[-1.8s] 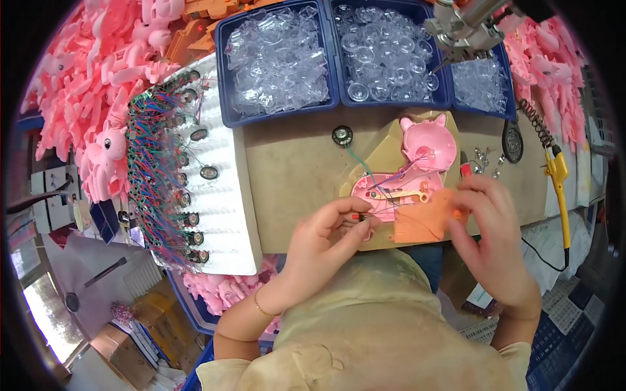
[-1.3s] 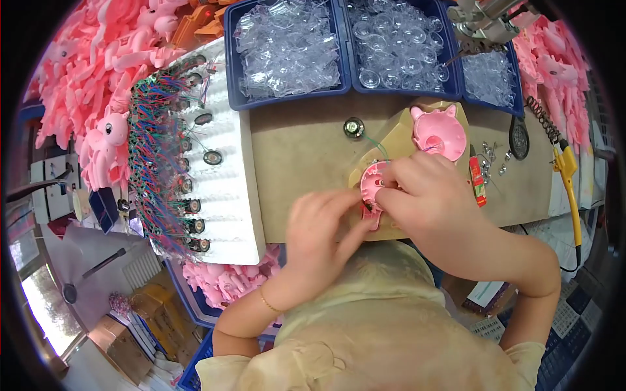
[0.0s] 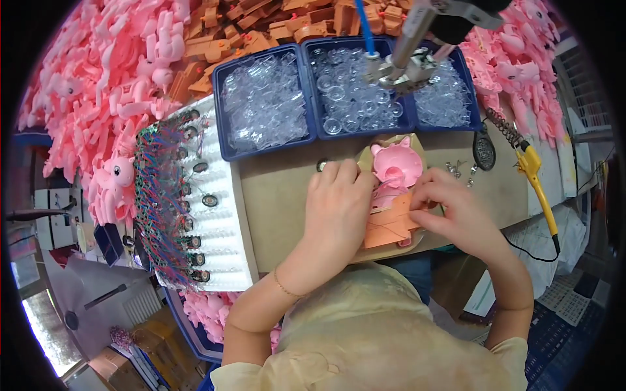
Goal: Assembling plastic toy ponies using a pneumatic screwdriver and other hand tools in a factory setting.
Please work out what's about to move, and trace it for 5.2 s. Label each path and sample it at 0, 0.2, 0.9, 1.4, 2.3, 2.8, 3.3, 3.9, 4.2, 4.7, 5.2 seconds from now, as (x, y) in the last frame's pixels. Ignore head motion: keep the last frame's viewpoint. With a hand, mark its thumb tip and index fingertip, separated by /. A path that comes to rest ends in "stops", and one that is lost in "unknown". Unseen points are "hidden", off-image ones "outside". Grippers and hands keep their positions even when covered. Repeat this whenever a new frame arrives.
orange plastic gearbox: (390, 223) (392, 243) (385, 251) (385, 251) (377, 248) (380, 249) (380, 249) (380, 249) (382, 250) (378, 225) (379, 217)
small speaker with colored wire harness: (376, 188) (368, 182) (368, 183) (364, 191) (350, 192) (370, 200) (374, 194) (378, 183) (359, 184) (352, 186) (342, 187)
left hand: (369, 197)/(366, 185) (372, 194)/(365, 190) (386, 214)/(375, 174) (351, 176)/(357, 178) (330, 155)/(338, 156) (369, 202)/(371, 185) (371, 192)/(370, 184) (373, 192)/(373, 183) (362, 187)/(360, 180) (352, 174)/(359, 171) (340, 251)/(346, 228)
right hand: (423, 216)/(427, 205) (411, 261)/(418, 253) (361, 160)/(362, 149) (405, 200)/(405, 194) (406, 250)/(405, 242) (395, 221)/(398, 213) (385, 216)/(378, 203) (384, 213)/(378, 203) (390, 261)/(395, 229) (403, 237)/(385, 203) (405, 232)/(381, 195)

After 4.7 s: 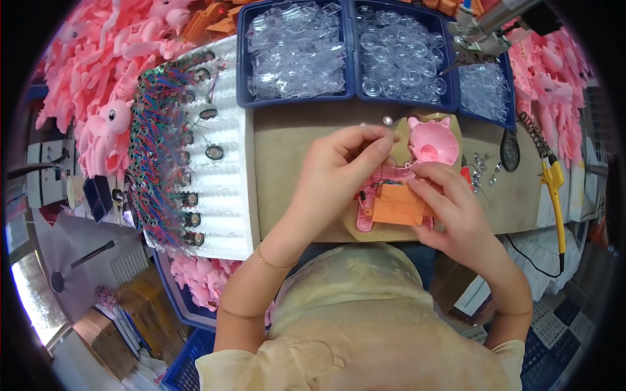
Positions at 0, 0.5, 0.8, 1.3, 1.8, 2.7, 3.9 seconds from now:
orange plastic gearbox: (402, 205) (403, 196) (402, 195) (417, 191) (412, 191) stops
small speaker with colored wire harness: (383, 156) (373, 156) (373, 156) (373, 156) (387, 155) (413, 168) (412, 166)
left hand: (386, 143)/(392, 142) (353, 227)/(366, 203) (351, 227)/(365, 200) (384, 208)/(410, 179) (389, 169)/(372, 157) (385, 185)/(392, 171) (395, 170)/(394, 161)
right hand: (424, 223)/(416, 182) (427, 217)/(411, 173) (427, 222)/(429, 174) (433, 208)/(440, 177) (403, 147)/(387, 139) (443, 170)/(439, 154) (435, 162)/(436, 149)

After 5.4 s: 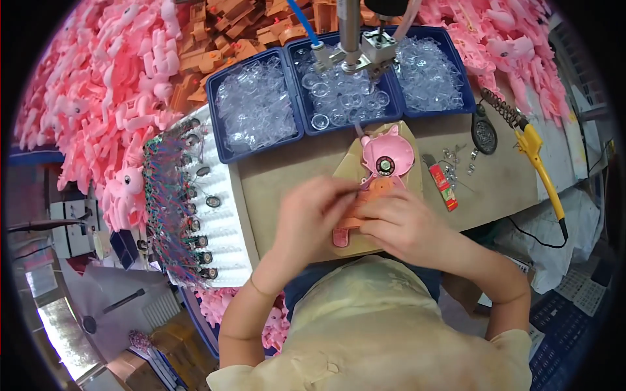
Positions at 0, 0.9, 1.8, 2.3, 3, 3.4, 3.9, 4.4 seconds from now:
small speaker with colored wire harness: (370, 186) (371, 203) (369, 205) stops
small clear plastic piece: hidden hidden hidden hidden hidden hidden (434, 143) (451, 170)
left hand: (351, 203)/(357, 187) (360, 241)/(365, 211) (366, 249)/(381, 223) (367, 250)/(386, 222) (372, 255)/(386, 226) (191, 92)/(189, 92) (182, 51)/(164, 52) (176, 79)/(169, 82)
right hand: (373, 239)/(367, 230) (421, 223)/(424, 217) (413, 208)/(414, 197) (414, 210)/(414, 202) (383, 105)/(384, 90) (381, 90)/(380, 83) (436, 153)/(438, 127) (447, 183)/(450, 157)

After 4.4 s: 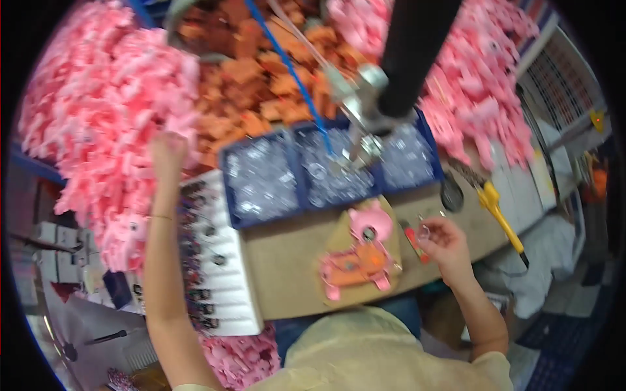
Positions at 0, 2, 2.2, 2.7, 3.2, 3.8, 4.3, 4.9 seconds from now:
small speaker with colored wire harness: (354, 263) (354, 263) (356, 266) (351, 267) (341, 282) (341, 282) (346, 275) (352, 267)
pink pony shell half with horn: hidden (272, 260) (281, 256) (310, 258) (337, 260) (337, 262) (350, 258) (376, 257)
left hand: (184, 137)/(176, 137) (281, 287)/(272, 261) (288, 278)/(279, 257) (317, 281)/(301, 258) (341, 287)/(333, 274) (343, 289)/(335, 270) (333, 291)/(337, 261) (345, 284)/(342, 271)
right hand: (420, 244)/(423, 222) (409, 276)/(404, 257) (393, 278)/(392, 263) (356, 304)/(354, 292) (356, 288)/(353, 279) (354, 285)/(357, 279) (411, 260)/(404, 251) (379, 272)/(363, 251)

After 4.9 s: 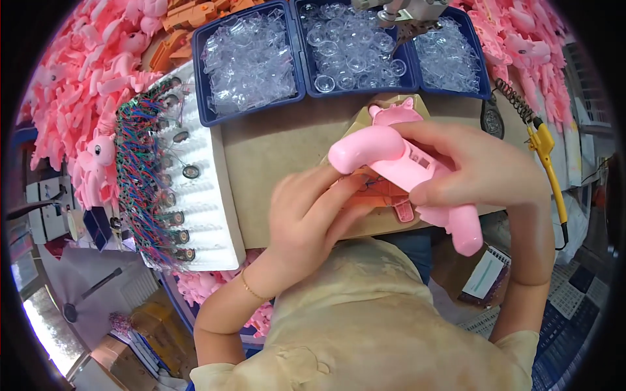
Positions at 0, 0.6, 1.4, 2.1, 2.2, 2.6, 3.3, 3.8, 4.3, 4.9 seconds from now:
small speaker with colored wire harness: (370, 182) (347, 181) hidden hidden hidden hidden hidden hidden hidden hidden
pink pony shell half with horn: (411, 171) (405, 171) (348, 164) (361, 164) (360, 164) (351, 188) (379, 166) (387, 173) (384, 176) (392, 162)
left hand: (358, 204)/(357, 185) (372, 225)/(366, 200) (358, 232)/(364, 205) (362, 232)/(385, 210) (362, 232)/(383, 210) (357, 235)/(380, 214) (372, 230)/(391, 200) (346, 268)/(365, 246) (334, 219)/(335, 193) (380, 208)/(390, 139)
right hand: (415, 195)/(390, 159) (420, 193)/(386, 166) (398, 209)/(404, 198) (428, 193)/(424, 186) (430, 193)/(425, 185) (363, 188)/(339, 186) (395, 193)/(368, 132) (409, 210)/(371, 158) (406, 205)/(371, 159) (414, 203)/(405, 175)

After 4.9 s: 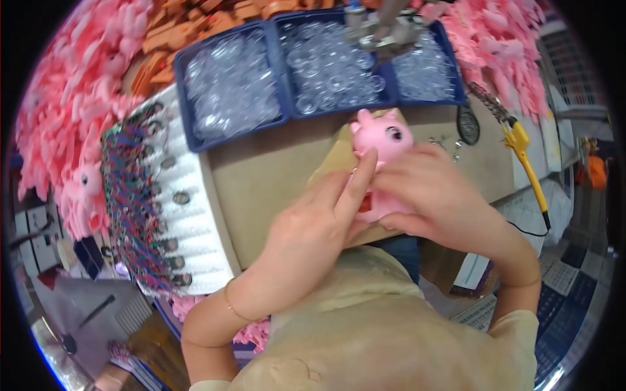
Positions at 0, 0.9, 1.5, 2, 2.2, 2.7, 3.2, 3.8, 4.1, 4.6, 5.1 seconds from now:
left hand: (368, 221)/(374, 157) (378, 223)/(382, 175) (381, 219)/(383, 176) (381, 220)/(390, 174) (381, 214)/(388, 173) (374, 213)/(381, 176) (366, 218)/(371, 171) (341, 182)/(356, 152) (333, 199)/(349, 170) (332, 207)/(351, 172) (364, 194)/(379, 164)
right hand: (399, 213)/(390, 188) (407, 165)/(401, 152) (375, 109)/(379, 114) (412, 74)/(405, 96) (376, 109)/(375, 116) (386, 93)/(380, 107) (348, 101)/(350, 124) (318, 90)/(327, 102) (302, 104)/(312, 114) (301, 110)/(305, 118) (340, 103)/(347, 115)

